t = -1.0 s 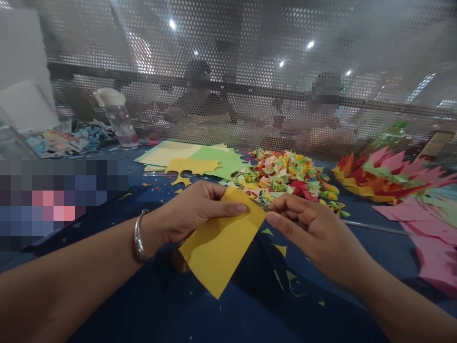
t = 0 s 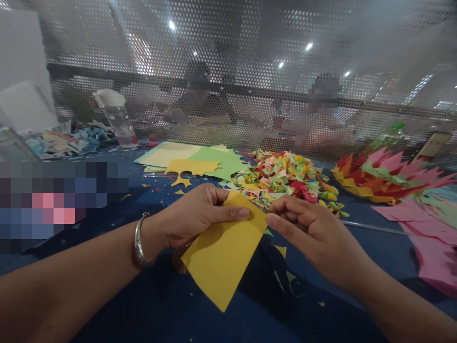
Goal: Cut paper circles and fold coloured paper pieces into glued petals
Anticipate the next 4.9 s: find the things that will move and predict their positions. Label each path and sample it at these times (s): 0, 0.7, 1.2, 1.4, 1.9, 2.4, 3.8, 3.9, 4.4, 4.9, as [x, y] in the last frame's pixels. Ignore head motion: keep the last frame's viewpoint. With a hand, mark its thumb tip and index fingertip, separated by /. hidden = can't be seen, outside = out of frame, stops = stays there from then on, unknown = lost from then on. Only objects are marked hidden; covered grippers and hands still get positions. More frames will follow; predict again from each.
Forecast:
yellow paper sheet: [226, 252] [224, 257] [224, 258] [223, 257] [225, 259] [227, 262] [228, 271] [227, 271] [226, 271] [226, 274]
black thread snips: [273, 212] [279, 216] [279, 217] [280, 217] [280, 218] [280, 219] [280, 223] stops
left hand: [256, 216]/[253, 218] [253, 213]/[252, 221] [254, 217]/[251, 223] [255, 217]/[250, 224] [256, 218]/[253, 226] [256, 219]/[254, 227] [259, 225]/[257, 233] [259, 225]/[257, 234] [258, 227]/[257, 237] [259, 231]/[258, 238]
right hand: [265, 216]/[270, 227] [264, 217]/[269, 227] [264, 219]/[270, 228] [264, 218]/[268, 227] [265, 219]/[269, 228] [264, 219]/[268, 229] [261, 223]/[267, 232] stops

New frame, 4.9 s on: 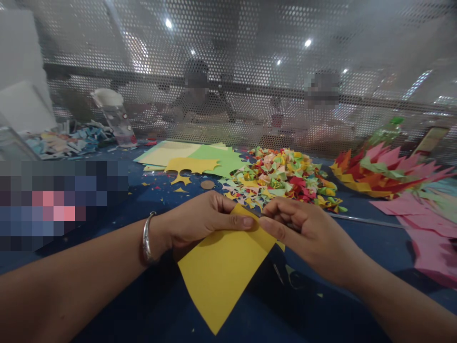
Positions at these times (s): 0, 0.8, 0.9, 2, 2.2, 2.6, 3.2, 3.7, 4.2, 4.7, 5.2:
yellow paper sheet: [226, 267] [225, 266] [225, 267] [225, 270] [225, 271] [224, 272] [185, 204] [173, 214] stops
black thread snips: [278, 219] [281, 220] [281, 220] [280, 222] [279, 221] [279, 222] [280, 215] [256, 261] [251, 269] stops
thin yellow paper strip: hidden hidden hidden hidden hidden hidden [253, 230] [253, 230] [261, 230] [255, 215] [257, 201]
left hand: [258, 224]/[257, 232] [256, 225]/[258, 233] [256, 224]/[258, 233] [261, 230]/[257, 239] [260, 229]/[257, 239] [261, 233]/[257, 242] [218, 185]/[206, 192] [220, 193]/[220, 189] [255, 230]/[250, 226] [255, 216]/[252, 221] [261, 199]/[256, 207]
right hand: [260, 219]/[264, 228] [261, 219]/[266, 229] [261, 219]/[266, 229] [259, 221]/[264, 232] [260, 221]/[265, 232] [259, 222]/[264, 233] [263, 218]/[272, 221] [249, 272]/[257, 260] [270, 222]/[277, 235] [270, 214]/[276, 228] [270, 212]/[270, 216]

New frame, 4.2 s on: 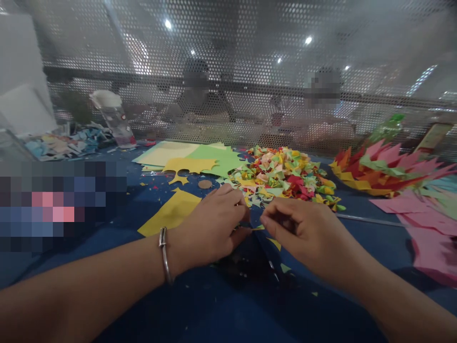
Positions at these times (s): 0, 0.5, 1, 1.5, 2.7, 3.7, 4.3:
thin yellow paper strip: [255, 229] [249, 214] [249, 200] [247, 205] [248, 210] [253, 210] [251, 218]
left hand: [250, 229]/[245, 225] [250, 215]/[247, 220] [254, 198]/[250, 206] [252, 199]/[251, 209] [259, 216]/[252, 227] [259, 209]/[254, 219] [259, 223]/[257, 232]
right hand: [264, 221]/[271, 234] [264, 213]/[270, 227] [264, 211]/[264, 215] [258, 221]/[246, 217] [253, 209]/[257, 209] [256, 209]/[262, 208] [250, 213]/[256, 211]

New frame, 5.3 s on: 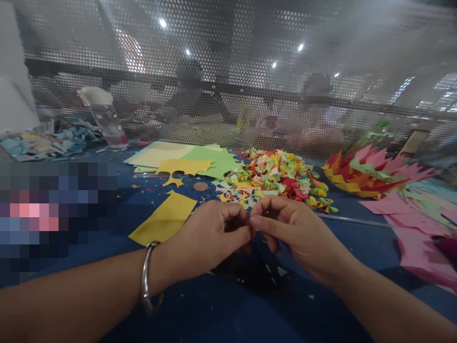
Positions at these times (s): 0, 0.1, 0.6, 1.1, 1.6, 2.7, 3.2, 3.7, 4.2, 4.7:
thin yellow paper strip: [252, 227] [253, 227] [253, 226] [256, 222] [238, 205] [231, 195] [232, 212] [235, 222] [236, 228] [232, 233]
blue pen refill: [265, 263] [265, 263] [265, 263] [265, 263] [265, 263] [270, 258] [247, 198] [244, 219] [249, 226] [247, 228]
left hand: [250, 232]/[249, 241] [249, 232]/[251, 241] [254, 235]/[253, 242] [261, 230]/[253, 226] [243, 203]/[231, 193] [234, 188]/[226, 184] [238, 201]/[232, 197] [243, 222]/[240, 214] [251, 214]/[235, 221] [242, 225]/[239, 223]
right hand: [249, 216]/[254, 219] [250, 216]/[255, 218] [250, 215]/[256, 219] [253, 214]/[261, 221] [253, 231]/[260, 237] [260, 236]/[262, 240] [262, 220]/[267, 223] [262, 227]/[265, 231] [262, 232]/[264, 235] [259, 231]/[259, 234]

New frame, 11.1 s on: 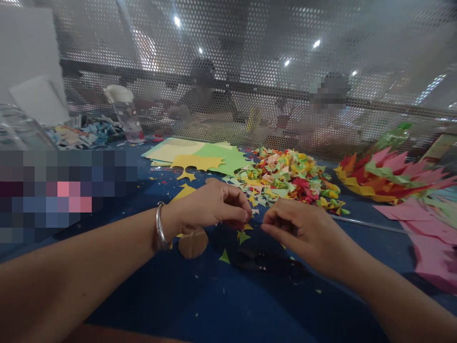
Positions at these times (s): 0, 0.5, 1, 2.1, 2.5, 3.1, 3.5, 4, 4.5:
thin yellow paper strip: [248, 218] [236, 201] [248, 205] [258, 215] [259, 216] [258, 216] [257, 213] [258, 215] [261, 217]
blue pen refill: [258, 223] [254, 214] [272, 226] [255, 209] stops
left hand: [251, 220]/[252, 218] [240, 200]/[237, 200] [251, 203]/[249, 197] [264, 217]/[257, 200] [263, 223]/[257, 202] [259, 225]/[257, 207] [260, 219]/[257, 210] [263, 224]/[261, 207] [264, 224]/[260, 209]
right hand: [267, 225]/[271, 233] [271, 221]/[275, 229] [271, 216]/[273, 224] [264, 221]/[259, 220] [264, 219]/[261, 220] [264, 218]/[260, 219] [264, 218]/[261, 219] [266, 219]/[262, 220] [266, 220]/[264, 222]

